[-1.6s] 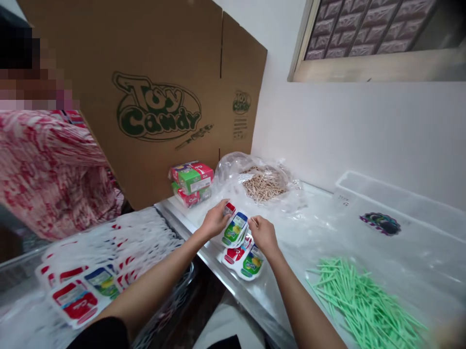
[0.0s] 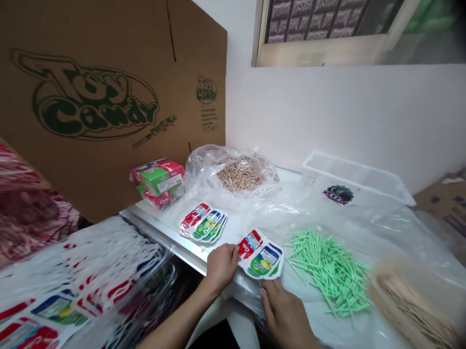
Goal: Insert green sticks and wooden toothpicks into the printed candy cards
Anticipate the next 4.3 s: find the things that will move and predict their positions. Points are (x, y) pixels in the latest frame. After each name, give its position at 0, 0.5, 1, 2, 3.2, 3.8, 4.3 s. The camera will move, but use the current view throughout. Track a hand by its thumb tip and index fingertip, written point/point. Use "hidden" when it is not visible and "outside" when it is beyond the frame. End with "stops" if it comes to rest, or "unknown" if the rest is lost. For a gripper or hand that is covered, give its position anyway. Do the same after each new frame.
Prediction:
red and green candy card: (258, 254) (272, 267) (301, 310) (280, 260) (323, 223) (315, 224) (320, 235)
bunch of green sticks: hidden hidden hidden (312, 256) (336, 244) (346, 237) (347, 242)
left hand: (239, 248)/(238, 261) (250, 251)/(252, 258) (318, 282)/(316, 286) (289, 245)/(290, 253) (325, 219)/(327, 230) (320, 228)/(314, 234) (327, 240)/(322, 238)
right hand: (264, 294)/(259, 293) (290, 268)/(282, 265) (311, 291)/(304, 293) (312, 253)/(315, 253) (343, 236)/(331, 237) (348, 243)/(344, 251) (356, 253)/(353, 262)

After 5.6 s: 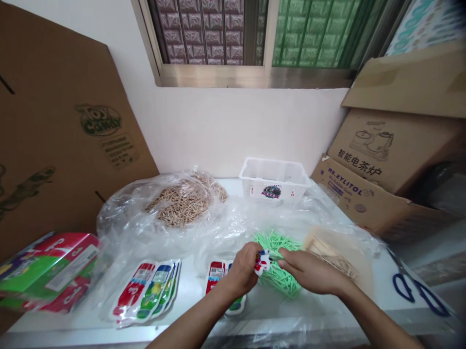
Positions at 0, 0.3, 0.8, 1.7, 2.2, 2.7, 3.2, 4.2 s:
red and green candy card: (262, 262) (259, 259) (258, 258) (258, 262) (258, 263) (258, 264) (261, 269) (263, 287)
left hand: (257, 263)/(264, 257) (263, 260)/(262, 256) (260, 260)/(261, 257) (258, 262)/(260, 258) (256, 263)/(259, 258) (255, 264)/(260, 261) (255, 268)/(264, 260) (270, 261)/(268, 269)
right hand: (280, 263)/(282, 269) (277, 258)/(274, 261) (279, 259)/(282, 265) (278, 264)/(280, 269) (278, 264)/(277, 269) (278, 267)/(278, 271) (277, 267)/(281, 273) (273, 253)/(275, 258)

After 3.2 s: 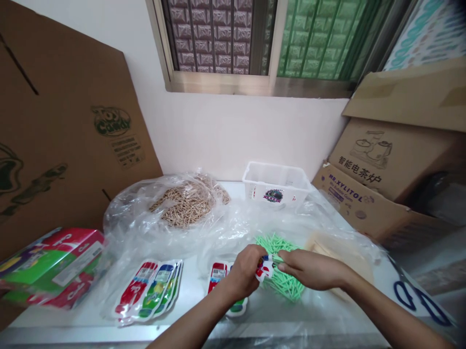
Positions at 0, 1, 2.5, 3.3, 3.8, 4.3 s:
red and green candy card: (264, 269) (266, 286) (270, 291) (266, 279) (269, 274) (281, 236)
bunch of wooden toothpicks: hidden hidden hidden hidden (318, 259) (328, 250)
left hand: (258, 268)/(267, 260) (273, 261)/(271, 270) (275, 266)/(276, 276) (276, 267)/(278, 262) (276, 262)/(275, 267) (284, 233)/(286, 233)
right hand: (281, 267)/(284, 273) (276, 254)/(278, 259) (277, 256)/(276, 254) (314, 251)/(306, 245) (327, 265)/(324, 264) (332, 252)/(331, 256)

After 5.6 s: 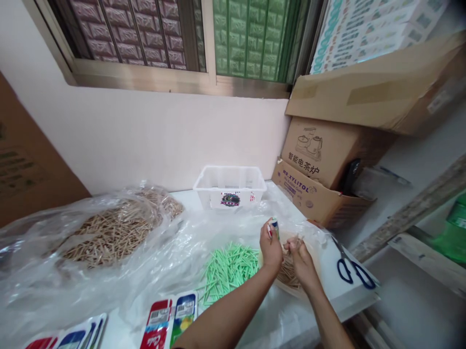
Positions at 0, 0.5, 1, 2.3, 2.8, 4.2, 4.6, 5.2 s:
red and green candy card: hidden (266, 252) (254, 260) (233, 278) (238, 313) (225, 338) outside outside
bunch of wooden toothpicks: (291, 245) (287, 251) hidden hidden (241, 282) (221, 283) (218, 293) (216, 301)

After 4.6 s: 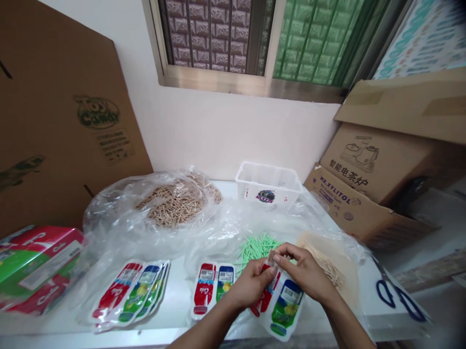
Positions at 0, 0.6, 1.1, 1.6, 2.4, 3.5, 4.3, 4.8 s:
red and green candy card: (278, 299) (278, 302) (276, 302) (270, 286) (190, 292) (134, 290) stops
red and green candy card: (214, 287) (214, 287) (214, 287) (214, 287) (214, 287) (207, 305) (232, 298) (224, 281)
left hand: (278, 268)/(284, 277) (278, 271)/(283, 280) (275, 271)/(279, 281) (269, 274)/(268, 281) (186, 287)/(190, 286) (196, 288)/(194, 289) (240, 276)/(240, 278) (230, 257)/(229, 265)
right hand: (277, 256)/(274, 261) (276, 260)/(273, 263) (276, 259)/(271, 257) (274, 266)/(271, 263) (238, 283)/(234, 273) (232, 299)/(234, 283) (257, 260)/(256, 266) (259, 253)/(260, 252)

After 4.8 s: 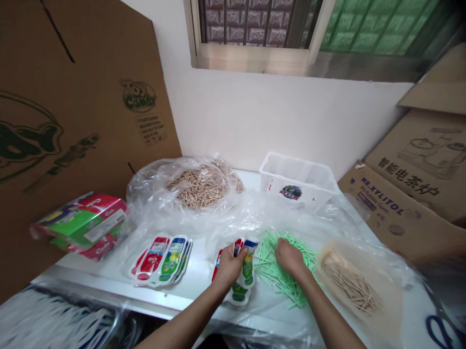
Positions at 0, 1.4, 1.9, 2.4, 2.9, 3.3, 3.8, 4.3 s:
red and green candy card: (242, 269) (285, 231) (281, 243) (279, 252) (277, 254) (283, 261) (286, 257) (278, 274)
bunch of green sticks: (277, 246) (295, 246) (303, 244) (296, 253) (293, 256) (295, 256) (294, 254) hidden
left hand: (250, 247)/(247, 255) (289, 226)/(288, 234) (287, 246)/(282, 251) (284, 256)/(284, 252) (280, 256)/(282, 253) (275, 263)/(287, 257) (282, 265)/(293, 258) (292, 258)/(291, 263)
right hand: (278, 248)/(279, 247) (298, 244)/(288, 243) (307, 254)/(306, 260) (299, 263)/(297, 268) (297, 263)/(298, 271) (307, 269)/(299, 259) (299, 263)/(292, 261) (299, 239)/(299, 249)

